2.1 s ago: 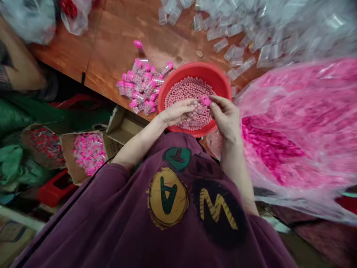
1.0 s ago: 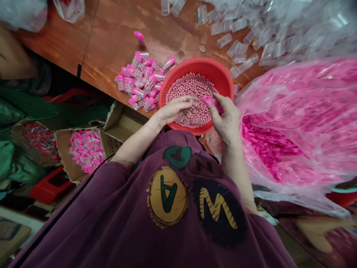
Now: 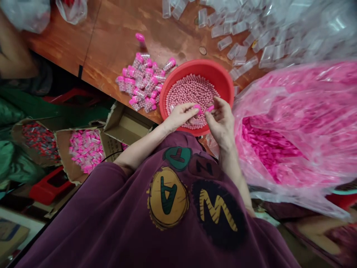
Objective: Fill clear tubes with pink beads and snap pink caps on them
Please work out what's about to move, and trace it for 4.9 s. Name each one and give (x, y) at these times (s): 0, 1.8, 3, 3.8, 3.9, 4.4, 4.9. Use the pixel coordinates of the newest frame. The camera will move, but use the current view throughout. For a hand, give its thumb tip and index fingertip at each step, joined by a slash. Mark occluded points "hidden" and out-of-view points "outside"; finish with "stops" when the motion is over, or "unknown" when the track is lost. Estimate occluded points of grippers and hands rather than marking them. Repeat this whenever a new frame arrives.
clear plastic tube: hidden (178, 112) (185, 93) (206, 109) (207, 107) (208, 106) (195, 99)
pink cap: hidden hidden hidden hidden hidden (220, 111) (203, 108)
left hand: (203, 106)/(201, 109) (163, 80)/(165, 68) (186, 98)/(188, 100) (204, 115)/(210, 108) (207, 113)/(213, 107) (210, 110)/(214, 102) (201, 104)/(203, 95)
right hand: (206, 109)/(207, 95) (174, 113)/(177, 109) (193, 114)/(192, 110) (242, 130)/(251, 131) (242, 131)/(254, 132) (236, 107)/(237, 106) (202, 110)/(199, 106)

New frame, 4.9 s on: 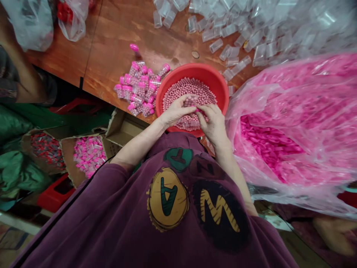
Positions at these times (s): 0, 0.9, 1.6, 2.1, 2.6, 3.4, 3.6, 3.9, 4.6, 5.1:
clear plastic tube: (190, 102) (200, 112) (197, 114) (195, 113) (134, 71) (122, 52) stops
pink cap: (198, 110) (204, 106) (201, 110) (197, 107) (135, 65) (127, 57) stops
clear plastic tube: hidden hidden hidden hidden (187, 119) (188, 113) (186, 105) (189, 106) (201, 108) (194, 111)
left hand: (195, 106)/(197, 97) (204, 105)/(206, 106) (202, 110)/(202, 110) (200, 107)/(199, 110) (151, 82)/(147, 72) (183, 119)/(189, 118) (181, 113)/(184, 112) (183, 108)/(184, 110) (203, 112)/(206, 107) (202, 97)/(198, 113)
right hand: (197, 112)/(194, 108) (207, 109)/(200, 105) (192, 120)/(198, 106) (187, 117)/(193, 108) (185, 118)/(183, 115) (188, 115)/(184, 109) (191, 114)/(190, 109) (189, 125)/(187, 124) (217, 116)/(212, 111) (199, 113)/(195, 106)

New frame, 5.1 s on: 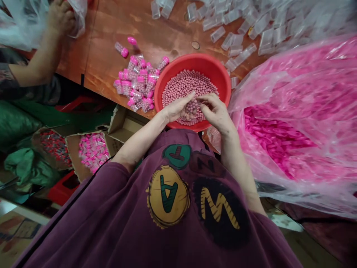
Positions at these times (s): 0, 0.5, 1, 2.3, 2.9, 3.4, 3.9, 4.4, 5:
clear plastic tube: (192, 104) (189, 112) (198, 115) (191, 107) (190, 106) (189, 108) (192, 107) (193, 110) (192, 112)
pink cap: hidden hidden (252, 117) (198, 99) (203, 97) (193, 105) (194, 102) (196, 104) (196, 107)
left hand: (200, 89)/(196, 106) (192, 114)/(192, 111) (207, 113)/(201, 113) (194, 97)/(196, 101) (194, 101)/(195, 101) (192, 105)/(193, 103) (195, 104)/(195, 102) (200, 103)/(199, 104) (197, 108)/(197, 106)

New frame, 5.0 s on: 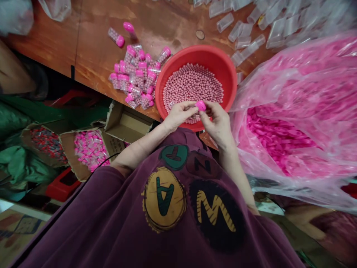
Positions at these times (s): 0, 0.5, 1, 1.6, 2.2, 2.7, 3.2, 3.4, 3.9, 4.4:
pink cap: (201, 106) (196, 106) (195, 107) (187, 101) hidden hidden hidden hidden hidden hidden
clear plastic tube: hidden hidden hidden hidden (190, 110) (192, 108) (185, 93) (192, 88) (206, 102) (205, 102)
left hand: (202, 107)/(201, 105) (201, 106)/(199, 107) (197, 109)/(198, 107) (186, 98)/(185, 97) (185, 111)/(190, 105) (193, 111)/(194, 101) (188, 100)/(192, 87) (186, 95)/(194, 91) (202, 106)/(208, 102) (205, 98)/(209, 101)
right hand: (196, 111)/(199, 102) (185, 116)/(193, 105) (189, 113)/(191, 105) (186, 115)/(191, 102) (188, 113)/(189, 114) (195, 108)/(190, 110) (187, 105)/(187, 106) (182, 116)/(180, 113) (208, 125)/(204, 123) (216, 102)/(213, 90)

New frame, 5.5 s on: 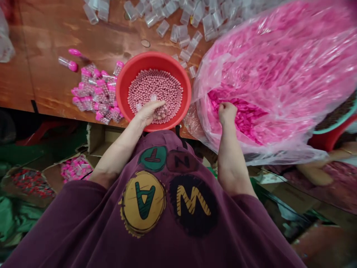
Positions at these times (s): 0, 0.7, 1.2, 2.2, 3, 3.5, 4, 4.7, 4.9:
pink cap: hidden hidden hidden (163, 96) (159, 99) (160, 103) (168, 114) (167, 101) (165, 103)
left hand: (167, 101)/(166, 105) (166, 98)/(173, 101) (163, 103)/(169, 96) (156, 98)/(161, 98) (161, 99)/(162, 97) (163, 100)/(163, 100) (171, 110)/(167, 113) (166, 102)/(164, 103) (167, 108)/(165, 105)
right hand: (222, 106)/(218, 106) (222, 99)/(227, 93) (218, 112)/(217, 109) (164, 98)/(162, 94) (162, 99)/(161, 102) (163, 105)/(160, 102) (162, 97)/(158, 97) (157, 117)/(160, 99) (158, 117)/(161, 99)

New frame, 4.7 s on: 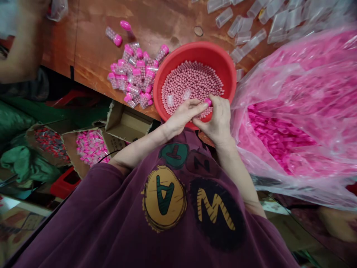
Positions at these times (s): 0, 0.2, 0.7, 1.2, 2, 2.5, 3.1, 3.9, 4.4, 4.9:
clear plastic tube: (203, 109) (200, 108) (196, 115) (146, 88) hidden hidden hidden hidden hidden hidden
pink cap: (208, 102) (203, 102) (199, 110) (149, 81) hidden hidden hidden hidden hidden hidden
clear plastic tube: hidden hidden hidden (187, 96) (200, 99) (207, 100) (199, 103) (194, 103) (196, 104) (193, 108)
pink cap: hidden hidden hidden hidden hidden hidden (216, 93) (202, 93) (200, 97) (198, 103)
left hand: (207, 103)/(203, 103) (205, 109)/(203, 105) (203, 109)/(199, 114) (149, 85)/(149, 79) unknown
right hand: (190, 115)/(200, 97) (189, 115)/(199, 97) (184, 118)/(195, 112) (181, 98)/(189, 95) (223, 119)/(223, 114) (250, 110)/(247, 116) (217, 96)/(214, 90) (204, 95)/(201, 92) (204, 99)/(199, 97) (206, 106)/(215, 88)

